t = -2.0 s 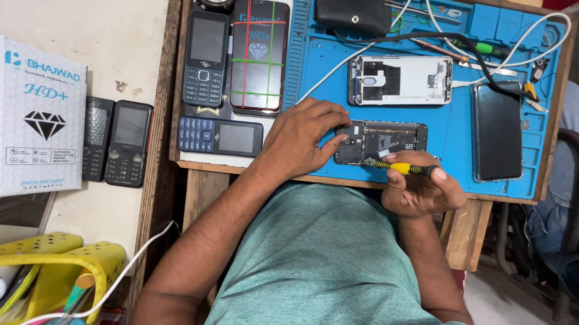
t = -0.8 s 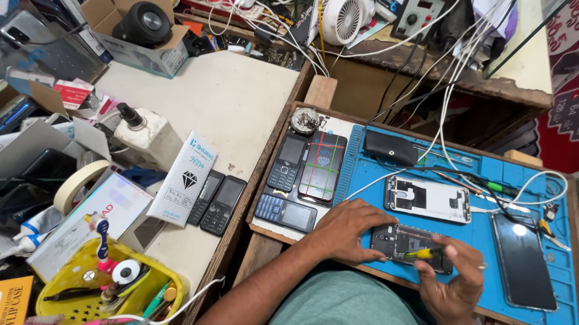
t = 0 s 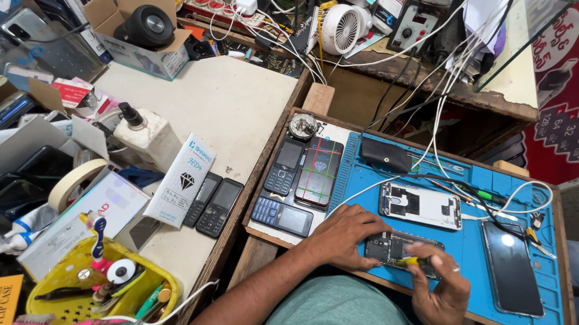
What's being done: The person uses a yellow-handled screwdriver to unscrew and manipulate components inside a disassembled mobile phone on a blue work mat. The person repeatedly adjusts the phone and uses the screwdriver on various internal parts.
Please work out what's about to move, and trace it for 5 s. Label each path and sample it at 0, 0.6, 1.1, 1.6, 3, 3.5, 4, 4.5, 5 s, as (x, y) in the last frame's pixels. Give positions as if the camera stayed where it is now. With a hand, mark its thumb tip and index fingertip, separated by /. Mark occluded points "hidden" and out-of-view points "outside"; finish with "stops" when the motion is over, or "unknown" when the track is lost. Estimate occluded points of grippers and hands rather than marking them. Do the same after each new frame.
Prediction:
yellow and black screwdriver: (412, 261) (411, 254) (430, 241) (435, 229) (524, 239) (534, 253) (483, 250) (481, 246) (473, 239)
left hand: (374, 267)/(388, 232) (378, 257)/(393, 213) (395, 245)/(408, 202) (402, 237)/(414, 196) (402, 274)/(413, 232) (406, 282)/(423, 236) (420, 262)/(420, 247) (426, 256)/(424, 246) (418, 250)/(414, 243)
right hand: (408, 267)/(437, 260) (406, 258)/(432, 251) (429, 245)/(454, 236) (435, 233)/(458, 223) (510, 231)/(557, 247) (518, 243)/(575, 264) (477, 248)/(512, 247) (474, 244)/(513, 245) (466, 238)/(503, 238)

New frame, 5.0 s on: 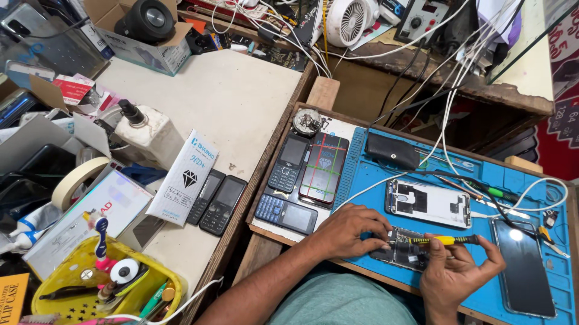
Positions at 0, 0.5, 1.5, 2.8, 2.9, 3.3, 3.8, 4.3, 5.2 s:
yellow and black screwdriver: (443, 240) (439, 242) (441, 245) (423, 237) (421, 236) (416, 234) (428, 250) (428, 261) (413, 248)
left hand: (385, 251)/(382, 243) (383, 246)/(379, 241) (381, 240)/(377, 236) (370, 238)/(368, 233) (369, 238)/(369, 231) (370, 239)/(368, 232) (350, 222)/(370, 213) (361, 238)/(381, 228) (365, 241)/(386, 232)
right hand: (436, 239)/(474, 240) (434, 241)/(472, 245) (431, 240)/(471, 247) (413, 234)/(449, 238) (411, 232)/(447, 236) (406, 232)/(442, 235) (423, 249)/(462, 258) (420, 262)/(459, 268) (398, 259)/(432, 247)

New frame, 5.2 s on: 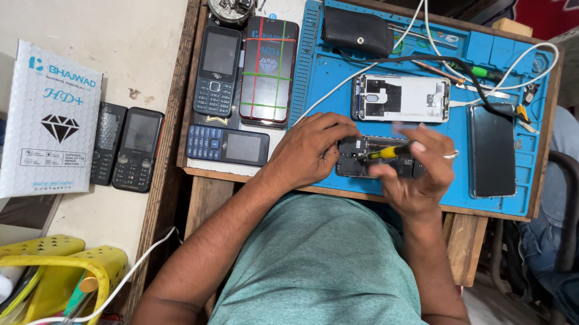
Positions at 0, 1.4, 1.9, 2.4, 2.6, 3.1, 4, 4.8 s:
yellow and black screwdriver: (388, 153) (383, 148) (385, 141) (383, 141) (417, 143) (452, 111) (439, 121) (408, 125)
left hand: (332, 150)/(355, 135) (338, 142)/(347, 131) (339, 140)/(349, 129) (334, 139)/(349, 127) (334, 148)/(349, 136) (337, 148)/(352, 141) (356, 149)/(358, 134) (346, 138)/(344, 133)
right hand: (370, 166)/(411, 149) (371, 149)/(412, 144) (370, 149)/(407, 140) (365, 143)/(402, 139) (404, 139)/(437, 137) (442, 107)/(487, 111) (435, 120)/(476, 117) (402, 127)/(445, 121)

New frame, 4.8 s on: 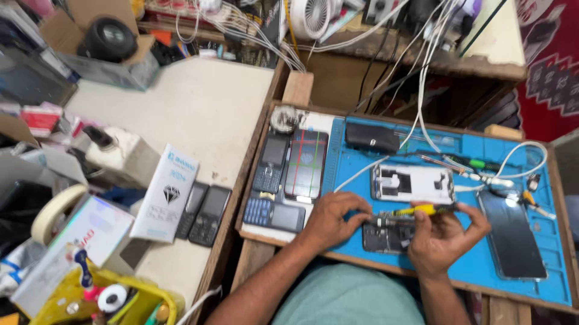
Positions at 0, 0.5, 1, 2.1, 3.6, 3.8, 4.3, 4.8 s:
yellow and black screwdriver: (423, 209) (411, 212) (383, 216) (386, 223) (419, 221) (418, 229) (416, 232) (438, 255)
left hand: (369, 219)/(367, 215) (367, 215)/(366, 210) (349, 212)/(353, 205) (346, 224)/(349, 210) (338, 126)/(321, 102) (339, 132)/(324, 107) (340, 125)/(332, 102) (357, 246)/(359, 226)
right hand: (418, 211)/(456, 206) (403, 215)/(438, 212) (371, 218)/(402, 222) (370, 229)/(401, 218) (409, 225)/(441, 214) (407, 233)/(441, 221) (405, 236)/(438, 225) (426, 256)/(475, 255)

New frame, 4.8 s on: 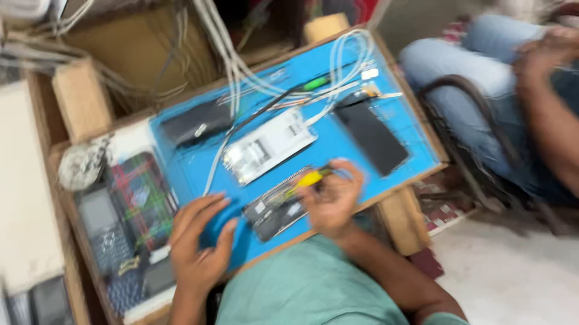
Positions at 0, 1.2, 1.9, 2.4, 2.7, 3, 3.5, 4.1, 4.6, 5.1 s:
yellow and black screwdriver: (309, 179) (305, 191) (264, 207) (272, 206) (266, 200) (260, 202) (249, 207) (269, 171) (284, 143) (272, 144)
left hand: (234, 221)/(224, 202) (283, 245)/(252, 190) (279, 245)/(246, 188) (274, 246)/(238, 188) (271, 244)/(241, 191) (263, 244)/(235, 195) (255, 234)/(227, 189) (255, 240)/(227, 194) (259, 245)/(235, 198) (265, 244)/(244, 199)
right hand: (302, 185)/(336, 160) (300, 195)/(327, 180) (261, 220)/(273, 199) (267, 219)/(283, 195) (267, 215)/(274, 193) (252, 231)/(259, 215) (241, 231)/(247, 204) (237, 230)/(240, 213) (277, 151)/(299, 130) (270, 148)/(288, 127)

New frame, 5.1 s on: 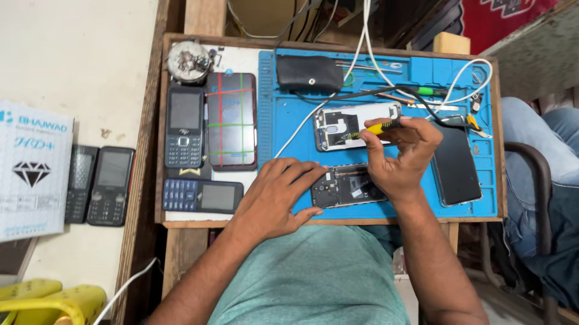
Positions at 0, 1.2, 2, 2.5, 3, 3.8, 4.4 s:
yellow and black screwdriver: (374, 130) (375, 157) (361, 167) (362, 163) (358, 162) (389, 161) (356, 175)
left hand: (320, 216)/(323, 167) (311, 185)/(310, 179) (306, 178)/(305, 174) (308, 177)/(308, 172) (308, 175)/(308, 171) (320, 196)/(317, 162) (322, 219)/(323, 156)
right hand: (365, 133)/(404, 122) (369, 160)/(403, 149) (351, 168)/(391, 166) (350, 166)/(390, 159) (345, 166)/(386, 159) (369, 160)/(424, 161) (340, 177)/(380, 174)

